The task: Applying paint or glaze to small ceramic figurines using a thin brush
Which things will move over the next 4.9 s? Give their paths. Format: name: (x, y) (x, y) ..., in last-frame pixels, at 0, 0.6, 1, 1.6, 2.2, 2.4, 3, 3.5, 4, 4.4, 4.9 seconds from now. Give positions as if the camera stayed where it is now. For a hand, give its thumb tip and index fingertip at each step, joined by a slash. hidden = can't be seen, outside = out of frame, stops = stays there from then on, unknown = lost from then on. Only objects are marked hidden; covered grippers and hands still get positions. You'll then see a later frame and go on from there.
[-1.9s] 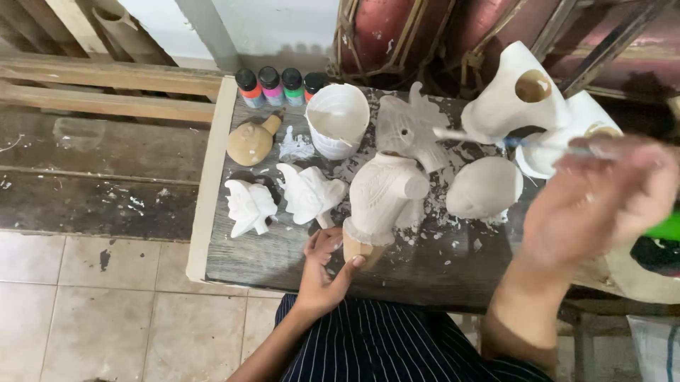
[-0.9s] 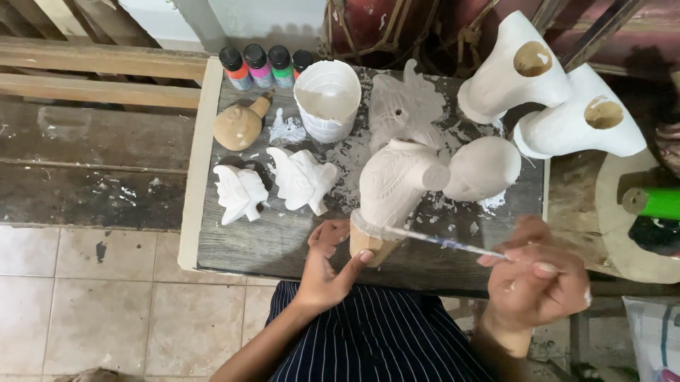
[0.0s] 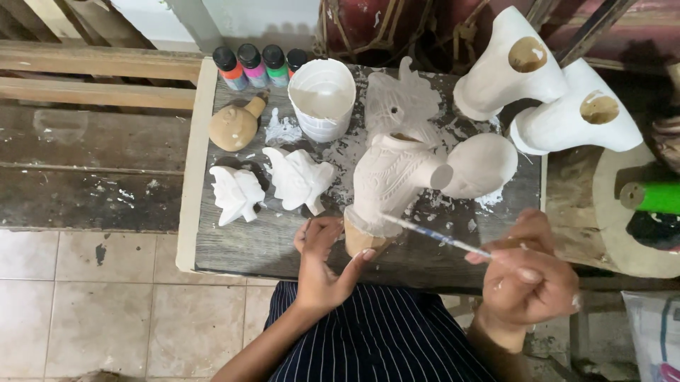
thin blue and white paintbrush: (446, 240) (458, 236) (455, 250) (481, 230) (480, 235) (466, 245) (473, 235) (468, 242) (461, 239) (477, 224) (469, 226)
carved white torso figurine with wooden base: (388, 191) (390, 196) (391, 197) (392, 197) (396, 196) (400, 198) (397, 197) (402, 197) (394, 192) (390, 190) (388, 188)
left hand: (370, 252)/(359, 236) (366, 250)/(367, 235) (365, 250)/(373, 237) (363, 246)/(380, 237) (354, 246)/(384, 242) (355, 249)/(387, 242) (350, 244)/(394, 241) (353, 246)/(395, 237) (358, 242)/(384, 243) (367, 243)/(382, 238) (372, 243)/(377, 231)
right hand: (523, 266)/(502, 255) (551, 262)/(533, 247) (548, 272)/(523, 264) (582, 260)/(555, 249) (576, 260)/(551, 253) (568, 261)/(543, 256) (571, 253)/(550, 245) (562, 262)/(540, 257) (556, 263)/(527, 249) (570, 256)/(553, 241) (566, 255)/(541, 243)

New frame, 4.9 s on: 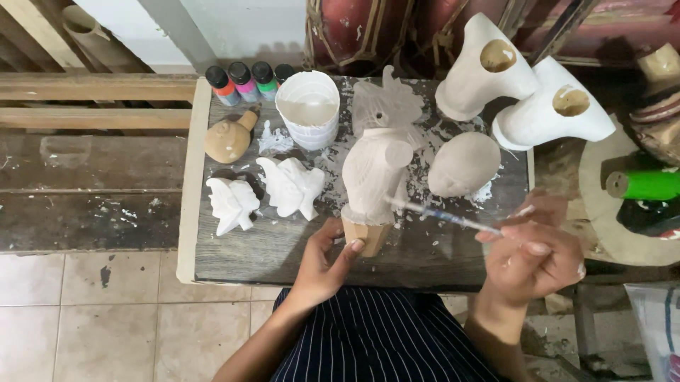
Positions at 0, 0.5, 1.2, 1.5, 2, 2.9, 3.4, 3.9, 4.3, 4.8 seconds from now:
thin blue and white paintbrush: (448, 216) (447, 214) (440, 217) (428, 231) (431, 231) (464, 221) (470, 221) stops
carved white torso figurine with wooden base: (373, 188) (375, 185) (378, 181) (380, 181) (383, 187) (384, 195) stops
left hand: (360, 240)/(366, 230) (363, 241)/(359, 225) (366, 244)/(341, 215) (365, 244)/(340, 214) (363, 245)/(358, 229) (356, 243)/(371, 240) (349, 243)/(368, 252) (343, 246)/(374, 249) (337, 247)/(378, 267) (334, 248)/(375, 236)
right hand: (537, 236)/(515, 228) (533, 226)/(517, 228) (518, 242)/(503, 234) (498, 255)/(482, 248) (508, 251)/(491, 243) (559, 239)/(539, 229) (567, 239)/(546, 236) (568, 233)/(543, 233) (559, 229)/(537, 232) (558, 225)/(538, 227)

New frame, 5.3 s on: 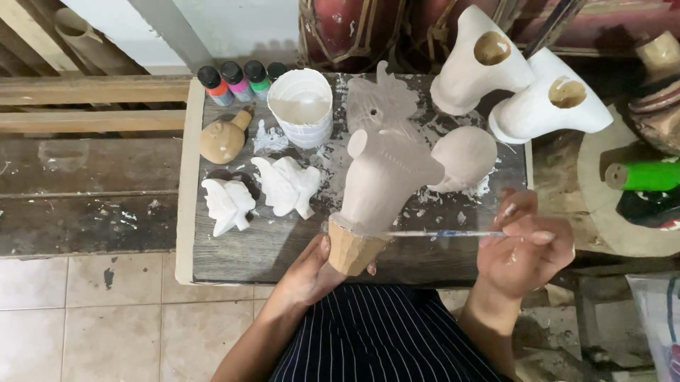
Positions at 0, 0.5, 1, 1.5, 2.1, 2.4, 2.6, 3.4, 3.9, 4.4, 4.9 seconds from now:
thin blue and white paintbrush: (452, 233) (503, 207) (437, 219) (414, 211) (394, 207) (420, 187) (483, 184) (546, 231) (601, 228) (662, 247) (672, 189)
carved white torso figurine with wooden base: (379, 195) (365, 179) (372, 170) (367, 169) (372, 169) (369, 168) (363, 172) (392, 179) (480, 218) (566, 235) (587, 196)
left hand: (328, 246)/(372, 235) (349, 238)/(349, 220) (346, 234)/(319, 200) (343, 234)/(320, 200) (346, 233)/(325, 202) (343, 232)/(322, 200) (345, 226)/(329, 209) (371, 239)/(350, 211) (412, 240)/(410, 211) (484, 241)/(487, 209) (510, 183)/(522, 173)
right hand: (545, 235)/(517, 236) (594, 222)/(569, 223) (510, 230)/(490, 227) (477, 234)/(453, 227) (447, 223)/(429, 222) (487, 215)/(463, 206) (567, 212)/(540, 211) (588, 234)/(575, 239) (659, 263)/(642, 252) outside outside

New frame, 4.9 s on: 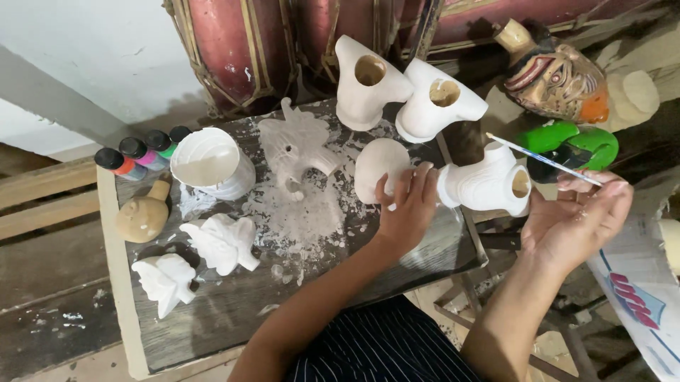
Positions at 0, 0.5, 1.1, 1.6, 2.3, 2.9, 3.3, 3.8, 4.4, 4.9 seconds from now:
thin blue and white paintbrush: (545, 160) (531, 152) (501, 142) (501, 143) (497, 146) (496, 150) (509, 164) (379, 210) (352, 219) (216, 143)
carved white torso figurine with wooden base: (483, 184) (474, 178) (458, 165) (460, 169) (441, 179) (450, 178) stops
left hand: (427, 183)/(431, 174) (421, 197)/(431, 175) (410, 189)/(417, 175) (414, 206)/(421, 184) (406, 204)/(411, 191) (416, 203)/(417, 194) (400, 212)/(406, 209) (312, 229)/(311, 234) (285, 245)/(299, 243) (290, 256)/(302, 256)
right hand: (621, 186)/(595, 186) (598, 184)/(572, 177) (566, 175)/(541, 172) (575, 179)/(550, 172) (571, 185)/(546, 175) (566, 184)/(546, 187) (580, 208)/(556, 203) (429, 226)/(419, 223) (389, 224)/(379, 221) (232, 129)/(223, 135)

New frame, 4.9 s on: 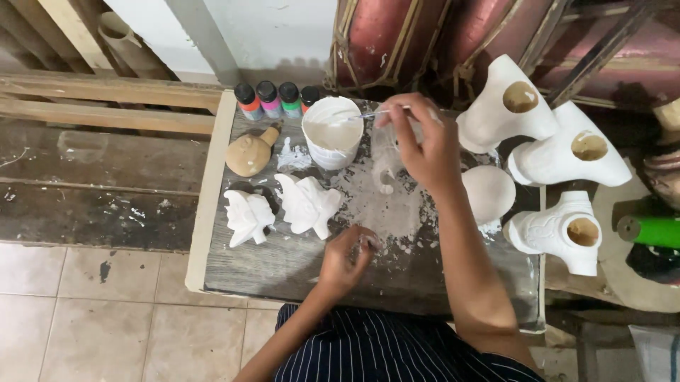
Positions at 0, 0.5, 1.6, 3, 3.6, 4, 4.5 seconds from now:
thin blue and white paintbrush: (372, 114) hidden (438, 136) (418, 137) (427, 132) (422, 131) (412, 143)
left hand: (367, 240)/(377, 245) (376, 240)/(379, 243) (403, 213)/(364, 165) (394, 213)/(383, 175) stops
right hand: (393, 106)/(380, 109) (336, 124)/(338, 123) (492, 143)/(478, 141) (437, 139)/(426, 138) (445, 126)/(436, 132) (435, 128)/(429, 136) (441, 131)/(434, 138)

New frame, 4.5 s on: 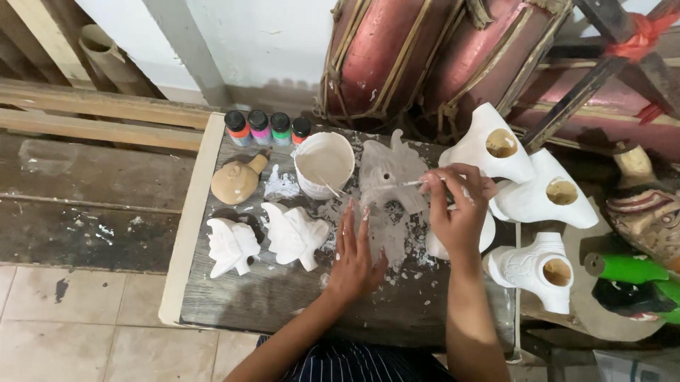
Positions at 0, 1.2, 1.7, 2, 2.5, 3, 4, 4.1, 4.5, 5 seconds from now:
thin blue and white paintbrush: (402, 185) (420, 176) (423, 166) (419, 170) (417, 171) (414, 177) (410, 163) (407, 163) (410, 172) (413, 184)
left hand: (382, 249)/(367, 212) (391, 224)/(376, 190) (389, 225)/(376, 197) (389, 227)/(378, 198) (388, 227)/(377, 198) (387, 225)/(377, 196) (382, 224)/(367, 193) stops
right hand: (430, 175)/(422, 181) (432, 166)/(422, 176) (441, 165)/(426, 171) (445, 164)/(430, 170) (439, 169)/(424, 175) (446, 170)/(431, 178) (427, 159)/(415, 166) (424, 158)/(413, 167) (431, 160)/(420, 167) (440, 168)/(425, 176)

